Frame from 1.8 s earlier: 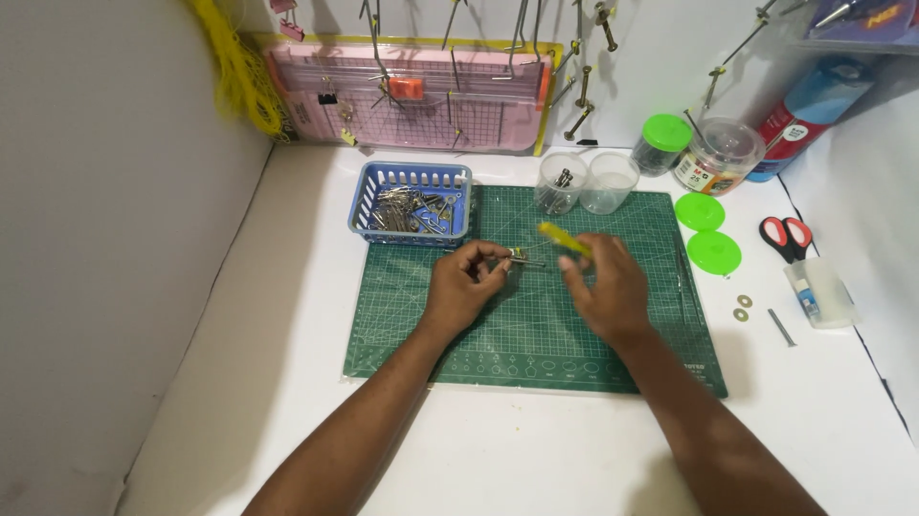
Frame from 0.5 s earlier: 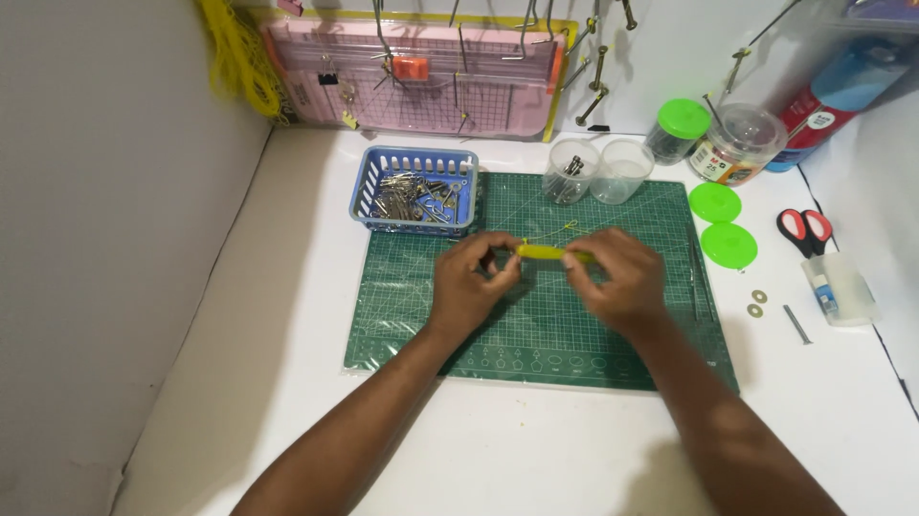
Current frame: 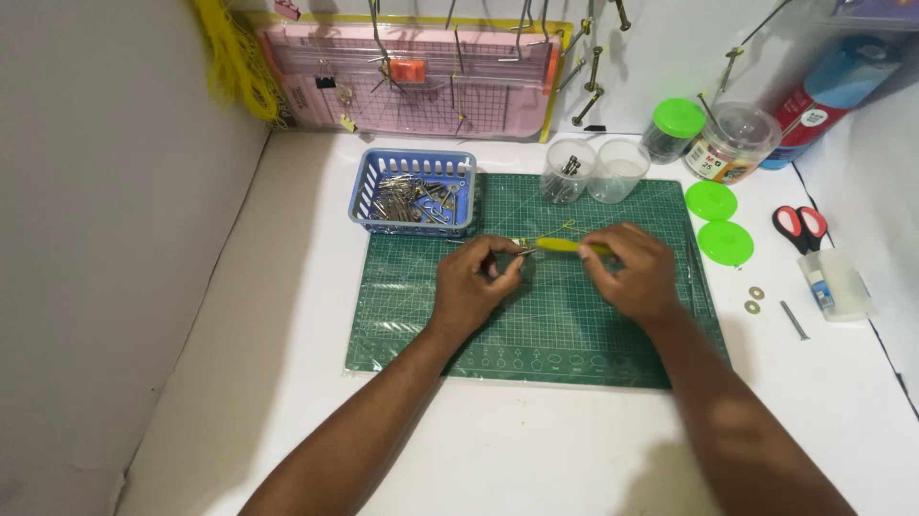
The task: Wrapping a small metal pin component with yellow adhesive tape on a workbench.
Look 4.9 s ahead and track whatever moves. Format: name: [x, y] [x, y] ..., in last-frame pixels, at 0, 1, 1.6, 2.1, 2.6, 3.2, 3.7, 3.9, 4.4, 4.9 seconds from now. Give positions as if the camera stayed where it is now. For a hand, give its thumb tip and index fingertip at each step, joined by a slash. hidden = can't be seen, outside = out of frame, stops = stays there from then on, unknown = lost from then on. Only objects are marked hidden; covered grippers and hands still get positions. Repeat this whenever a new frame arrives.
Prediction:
yellow-handled brush tool: [572, 247] [554, 252] [567, 249] [559, 247] [547, 251] [559, 261] [550, 247] [559, 234] [568, 228] [538, 250]
thin metal pin: [523, 252] [515, 256] [523, 254] [519, 251] [529, 261] [527, 265] [512, 247] [516, 237] [524, 239] [503, 248]
left hand: [521, 265]/[515, 251] [518, 264]/[510, 250] [520, 263]/[516, 250] [516, 263]/[510, 251] [521, 268]/[514, 263] [529, 274]/[527, 249] [513, 256]/[514, 242] [506, 248]/[507, 237] [514, 257]/[510, 243] [509, 256]/[507, 241]
right hand: [583, 247]/[588, 241] [568, 256]/[573, 250] [580, 248]/[586, 243] [571, 251]/[575, 244] [541, 278]/[553, 246] [555, 272]/[554, 257] [570, 253]/[570, 239] [580, 242]/[581, 234] [584, 236]/[586, 228] [556, 255]/[557, 248]

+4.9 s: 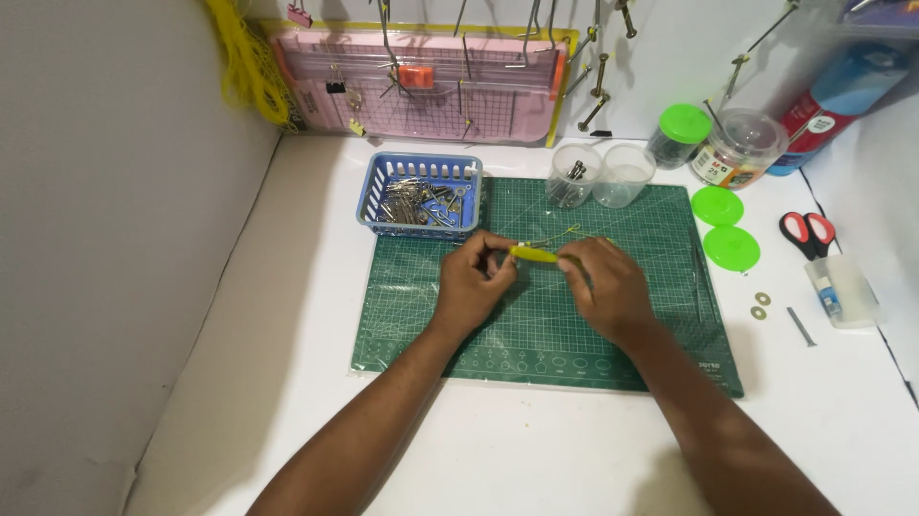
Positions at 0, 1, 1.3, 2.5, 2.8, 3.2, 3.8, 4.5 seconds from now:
yellow-handled brush tool: [544, 257] [579, 238] [559, 251] [576, 242] [558, 251] [557, 252] [551, 255] [562, 249]
right hand: [562, 262]/[564, 255] [596, 243]/[599, 236] [577, 256]/[578, 247] [591, 246]/[596, 239] [576, 257]/[578, 247] [576, 255]/[579, 247] [569, 258]/[572, 251] [580, 252]/[583, 244]

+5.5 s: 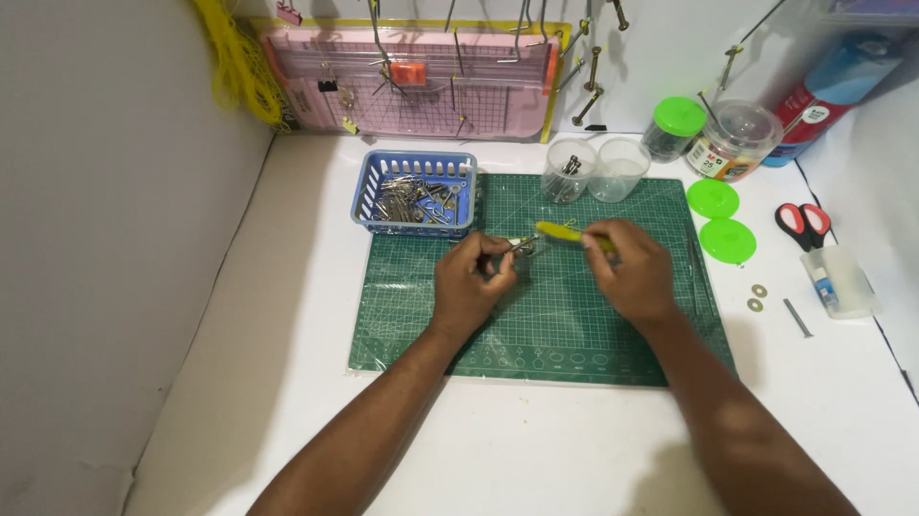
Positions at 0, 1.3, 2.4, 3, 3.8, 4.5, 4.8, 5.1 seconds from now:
yellow-handled brush tool: [572, 235] [586, 226] [563, 256] [585, 245] [575, 250] [580, 237] [543, 264] [599, 244]
thin metal pin: [523, 245] [522, 249] [527, 255] [526, 245] [533, 269] [540, 272] [544, 268] [548, 263]
left hand: [511, 258]/[502, 251] [511, 256]/[507, 251] [521, 267]/[522, 243] [522, 259]/[532, 235] [545, 283]/[527, 249] [512, 265]/[525, 251] [476, 243]/[485, 233] [492, 245]/[502, 236]
right hand: [586, 239]/[590, 229] [600, 231]/[604, 226] [555, 267]/[550, 260] [575, 251]/[576, 240] [556, 259]/[555, 270] [565, 262]/[562, 251] [545, 279]/[546, 266] [579, 248]/[578, 242]

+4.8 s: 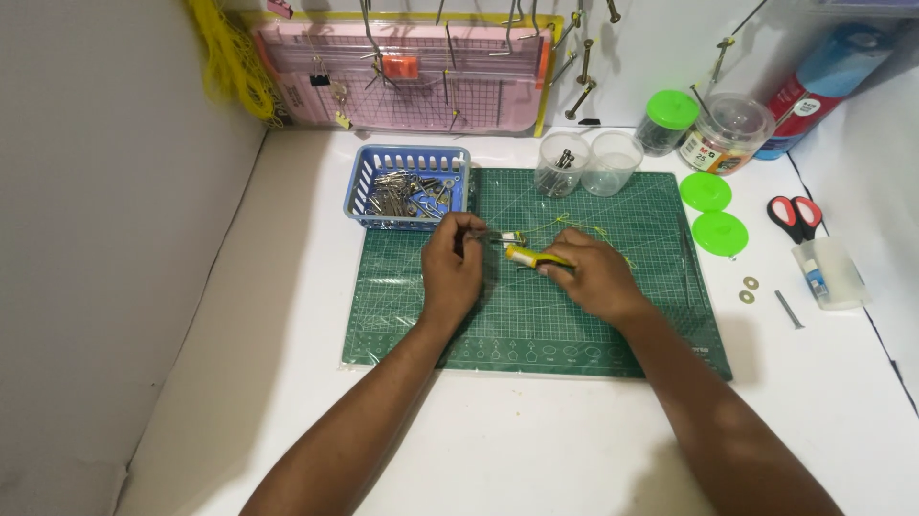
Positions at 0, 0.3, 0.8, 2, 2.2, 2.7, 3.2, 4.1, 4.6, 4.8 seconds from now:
yellow-handled brush tool: [538, 258] [594, 239] [586, 241] [574, 236] [573, 237] [558, 229] [539, 248] [564, 234] [562, 234] [548, 243]
thin metal pin: [539, 262] [543, 257] [549, 251] [547, 254] [544, 258] [525, 238] [525, 227] [524, 238] [523, 244] [517, 248]
left hand: [472, 237]/[481, 227] [487, 239]/[497, 230] [532, 268]/[525, 250] [528, 264]/[531, 252] [531, 271]/[534, 258] [515, 255]/[514, 252] [514, 254]/[502, 248] [516, 252]/[510, 237] [510, 246]/[515, 247] [510, 245]/[514, 246]
right hand: [541, 273]/[542, 260] [574, 242]/[573, 236] [554, 258]/[547, 249] [548, 260]/[550, 254] [549, 258]/[553, 257] [575, 239]/[561, 234] [549, 257]/[550, 245] [576, 242]/[578, 229] [575, 240]/[577, 228] [564, 249]/[567, 239]

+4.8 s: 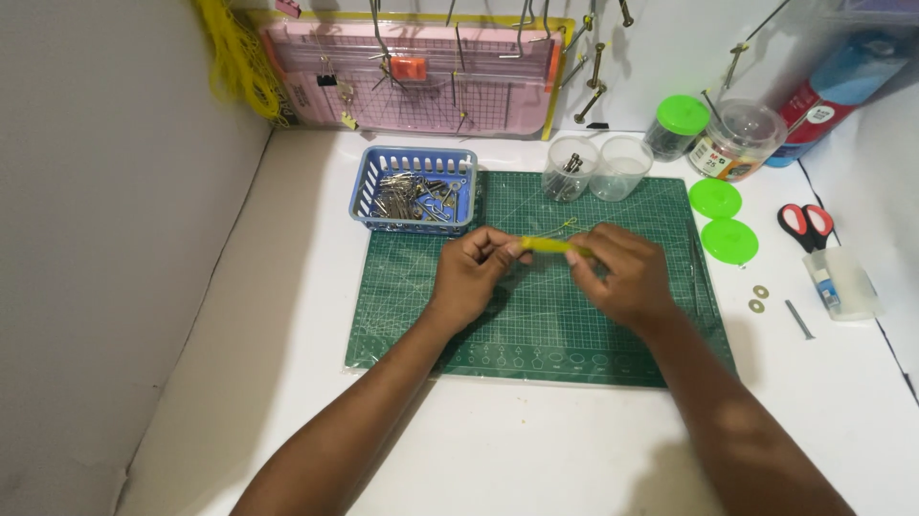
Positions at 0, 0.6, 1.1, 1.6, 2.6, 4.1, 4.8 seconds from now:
yellow-handled brush tool: [556, 247] [579, 236] [553, 256] [572, 242] [552, 253] stops
left hand: [517, 247]/[521, 249] [517, 254]/[517, 257] [515, 251]/[517, 257] [513, 249]/[513, 256] [512, 249]/[512, 255] [518, 266]/[516, 249] [519, 265]/[515, 253]
right hand: [572, 252]/[575, 242] [587, 245]/[591, 234] [564, 263]/[566, 254] [584, 250]/[585, 241] [564, 262]/[566, 250] stops

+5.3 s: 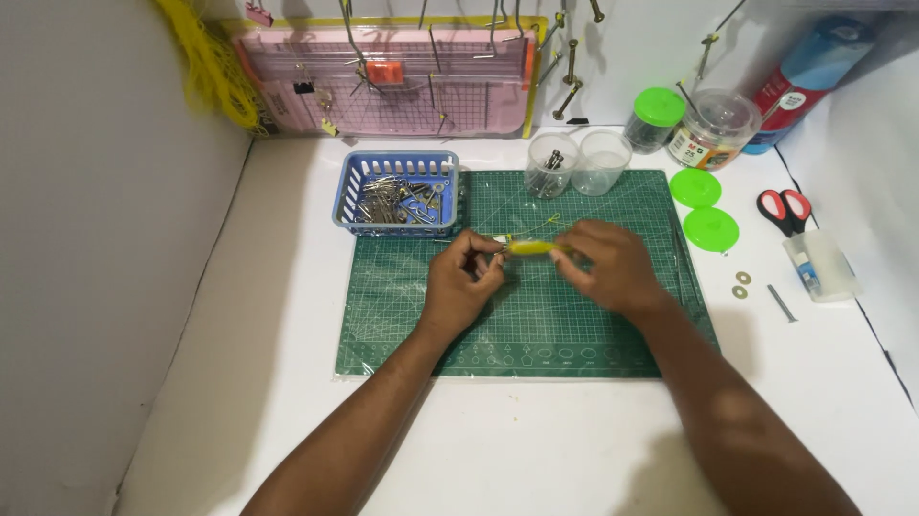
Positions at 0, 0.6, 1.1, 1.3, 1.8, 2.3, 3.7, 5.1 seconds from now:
left hand: [502, 262]/[499, 252] [492, 252]/[492, 256] [494, 251]/[491, 257] [494, 252]/[492, 256] [500, 255]/[499, 256] [500, 256]/[497, 254] [507, 265]/[499, 254] [503, 265]/[491, 218]

